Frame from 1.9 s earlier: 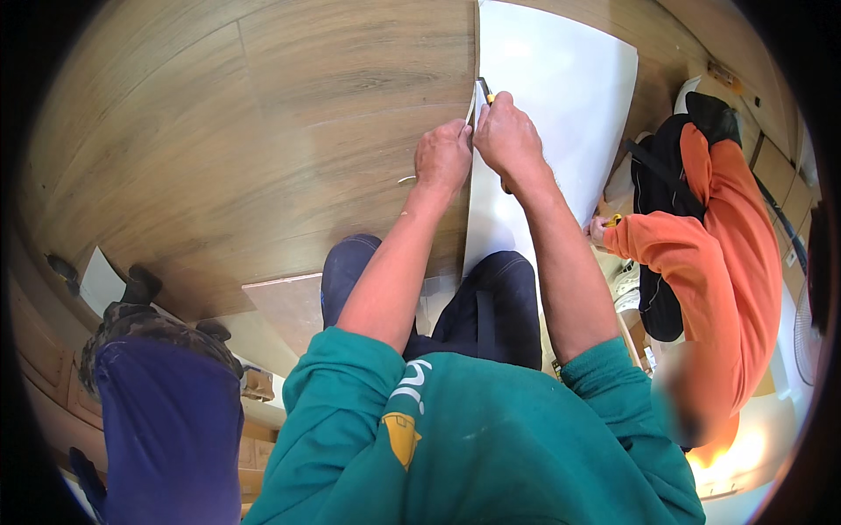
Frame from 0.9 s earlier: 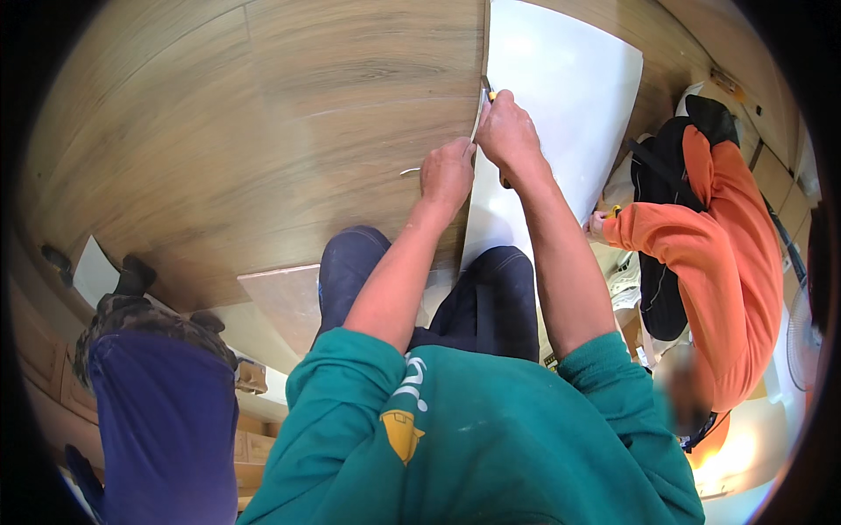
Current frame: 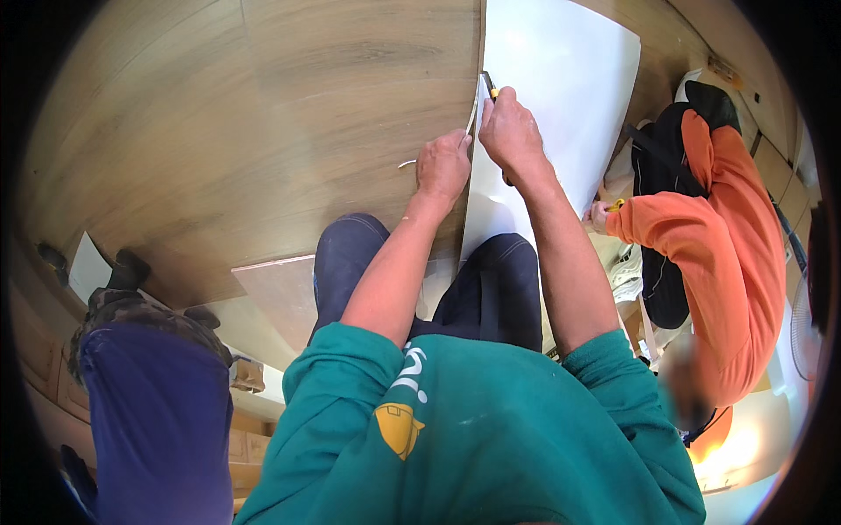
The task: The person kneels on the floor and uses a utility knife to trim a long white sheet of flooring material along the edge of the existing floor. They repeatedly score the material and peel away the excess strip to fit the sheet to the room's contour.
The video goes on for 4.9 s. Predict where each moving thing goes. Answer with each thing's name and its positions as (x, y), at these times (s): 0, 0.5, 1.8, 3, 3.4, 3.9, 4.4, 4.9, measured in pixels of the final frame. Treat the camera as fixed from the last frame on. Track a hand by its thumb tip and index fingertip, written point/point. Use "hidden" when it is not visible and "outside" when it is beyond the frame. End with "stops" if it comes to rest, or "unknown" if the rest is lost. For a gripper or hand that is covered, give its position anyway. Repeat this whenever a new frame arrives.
yellow and black utility knife: (499, 118) (522, 129) (497, 225) (499, 122) stops
thin white excess strip: (465, 136) (452, 142) (452, 85) (466, 129) stops
left hand: (468, 139)/(466, 141) (450, 142)/(449, 144) (464, 90)/(444, 87) (467, 132)/(462, 139) (468, 138)/(464, 143) stops
right hand: (486, 104)/(499, 110) (513, 110)/(519, 119) (499, 211)/(493, 216) (489, 105)/(500, 111) stops

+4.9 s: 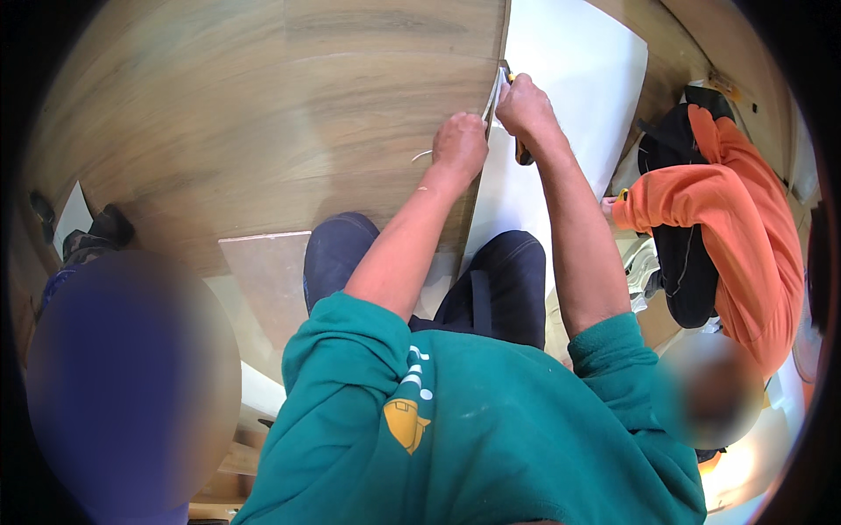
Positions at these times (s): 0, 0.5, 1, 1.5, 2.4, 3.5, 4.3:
yellow and black utility knife: (518, 105) (520, 108) (518, 106) (515, 111) (511, 121) (509, 124) (508, 127)
thin white excess strip: (481, 122) (482, 126) (480, 126) (481, 130) (475, 146) (473, 163) (472, 168)
left hand: (483, 124)/(477, 134) (480, 132)/(475, 137) (478, 132)/(476, 137) (477, 139)/(476, 143) (473, 152)/(470, 158) (471, 176)/(466, 181) (471, 182)/(466, 188)
right hand: (505, 88)/(516, 94) (506, 88)/(516, 95) (504, 88)/(516, 95) (504, 92)/(517, 96) (500, 103)/(512, 107) (498, 110)/(509, 115) (498, 112)/(509, 117)

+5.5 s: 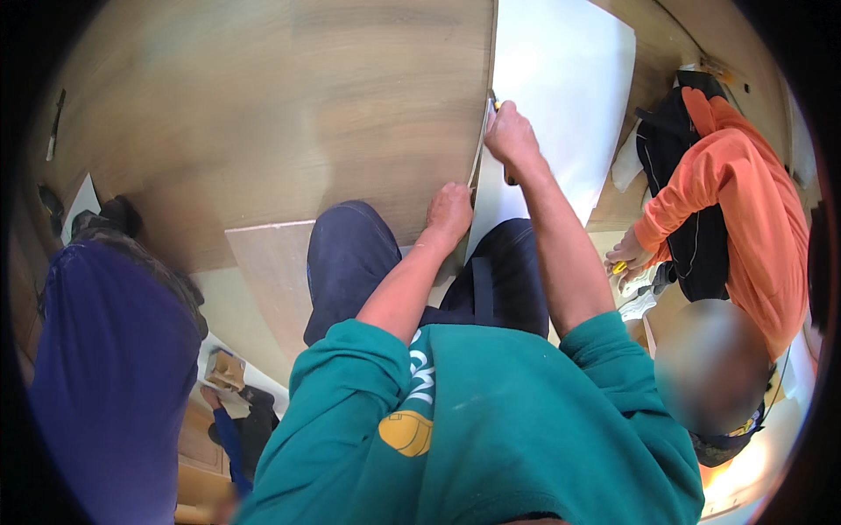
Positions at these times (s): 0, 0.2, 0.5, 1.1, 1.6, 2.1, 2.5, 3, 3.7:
yellow and black utility knife: (503, 131) (504, 142) (497, 147) (500, 147) (505, 145) (502, 153) (501, 155) (501, 166) (499, 177)
thin white excess strip: (469, 181) (468, 184) (464, 192) (467, 197) (470, 200) (467, 205) (468, 210) (464, 219) (461, 231)
left hand: (468, 192)/(464, 198) (464, 197)/(461, 202) (460, 205)/(457, 209) (461, 211)/(460, 215) (465, 215)/(463, 218) (459, 227)/(461, 226) (459, 229)/(460, 232) (456, 237)/(458, 239) (452, 257)/(453, 257)
right hand: (492, 117)/(504, 121) (494, 122)/(505, 127) (488, 130)/(499, 135) (489, 129)/(500, 135) (492, 130)/(503, 133) (493, 137)/(504, 141) (492, 140)/(502, 143) (490, 149)/(501, 153) (485, 165)/(497, 169)

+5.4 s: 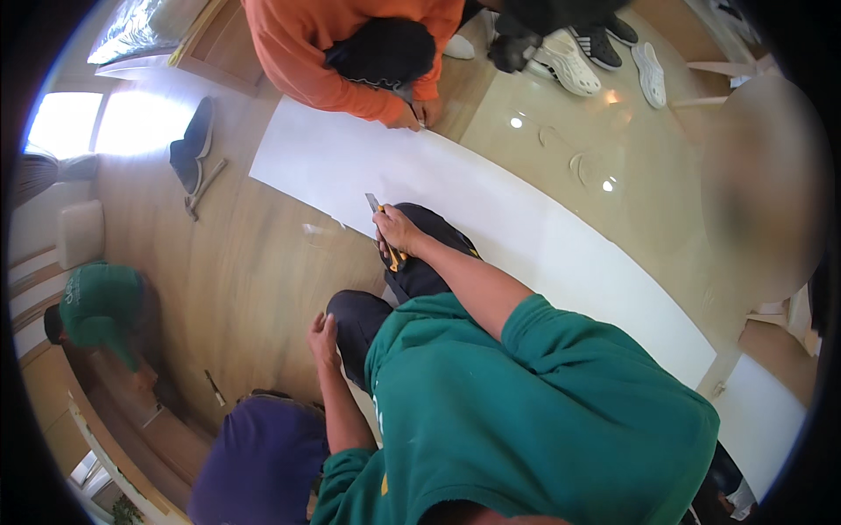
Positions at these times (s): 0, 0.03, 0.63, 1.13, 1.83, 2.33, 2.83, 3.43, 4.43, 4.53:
yellow and black utility knife: (386, 232) (386, 232) (453, 252) (478, 263) (485, 256) (420, 227) (373, 214) (374, 211) stops
thin white excess strip: (315, 230) (315, 230) (315, 230) (315, 230) (340, 253) (312, 273) (321, 270) (325, 267) (337, 272) (338, 273)
left hand: (331, 317)/(322, 312) (332, 324)/(322, 320) (386, 273)/(380, 266) (375, 210)/(358, 201) (368, 239)/(371, 238) (373, 238)/(379, 236) (382, 232)/(388, 231) (385, 231)/(391, 231) (396, 236)/(401, 237) (397, 237)/(403, 239)
right hand: (374, 215)/(377, 223) (375, 214)/(378, 222) (434, 235)/(435, 241) (466, 253)/(469, 258) (468, 245)/(473, 253) (404, 226)/(416, 225) (358, 215)/(371, 208) (363, 214)/(371, 206) stops

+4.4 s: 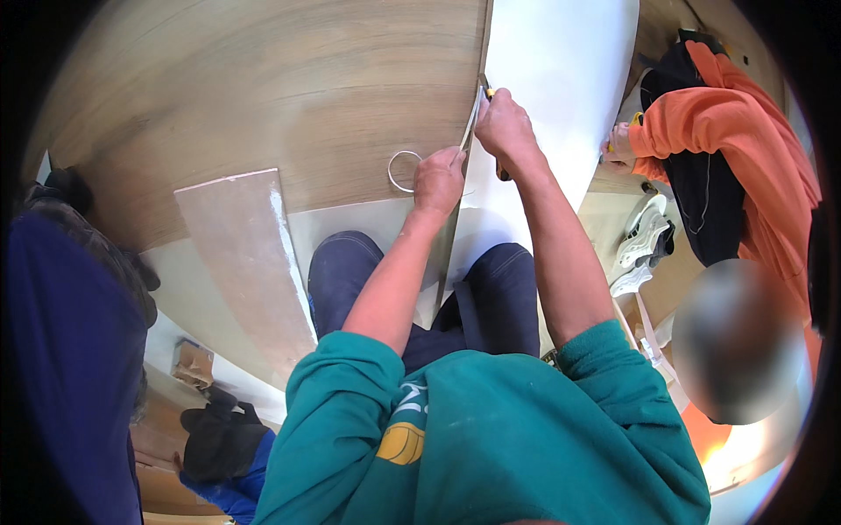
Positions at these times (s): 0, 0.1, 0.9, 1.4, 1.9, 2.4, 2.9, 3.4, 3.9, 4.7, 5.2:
yellow and black utility knife: (495, 122) (497, 124) (492, 124) (492, 130) (493, 131) (488, 138) (490, 144) (490, 148) (484, 148) stops
thin white excess strip: (449, 160) (449, 162) (453, 170) (449, 179) (456, 195) (451, 205) (451, 212) (451, 218) (454, 229) (453, 234) (450, 238)
left hand: (463, 151)/(459, 155) (462, 153)/(458, 157) (458, 158)/(453, 165) (455, 162)/(451, 166) (456, 174)/(451, 179) (454, 186)/(449, 192) (455, 191)/(450, 197) (453, 200)/(449, 207) (450, 203)/(445, 210) (449, 208)/(445, 213) (448, 213)/(444, 219)
right hand: (485, 104)/(496, 110) (486, 106)/(498, 112) (483, 108)/(493, 113) (481, 112)/(493, 116) (481, 116)/(492, 119) (477, 121)/(490, 125) (480, 128)/(491, 130) (477, 130)/(489, 134) (476, 133)/(484, 134) stops

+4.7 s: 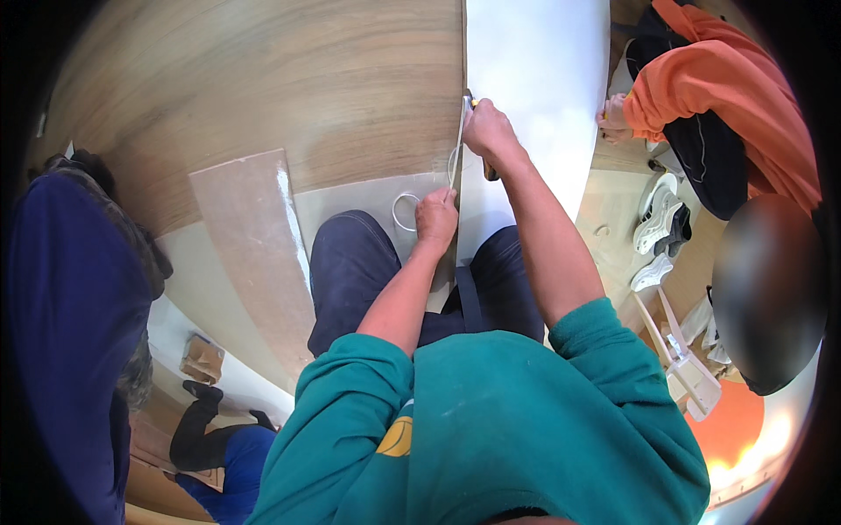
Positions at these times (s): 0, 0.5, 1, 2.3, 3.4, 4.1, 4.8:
yellow and black utility knife: (482, 130) (481, 130) (482, 139) (481, 158) (513, 254) (491, 238) (489, 319)
thin white excess strip: (448, 194) (448, 199) (449, 209) (451, 233) (452, 150) (446, 148) (439, 145)
left hand: (453, 191)/(450, 198) (453, 197)/(451, 204) (454, 207)/(451, 214) (450, 239)/(444, 240) (434, 89)/(408, 77) (419, 283)/(419, 260) (391, 302)/(387, 279)
right hand: (469, 114)/(480, 115) (469, 116)/(479, 117) (469, 122)/(482, 125) (467, 142)/(480, 144) (521, 240)/(509, 240) (498, 235)/(494, 228) (483, 333)/(492, 306)

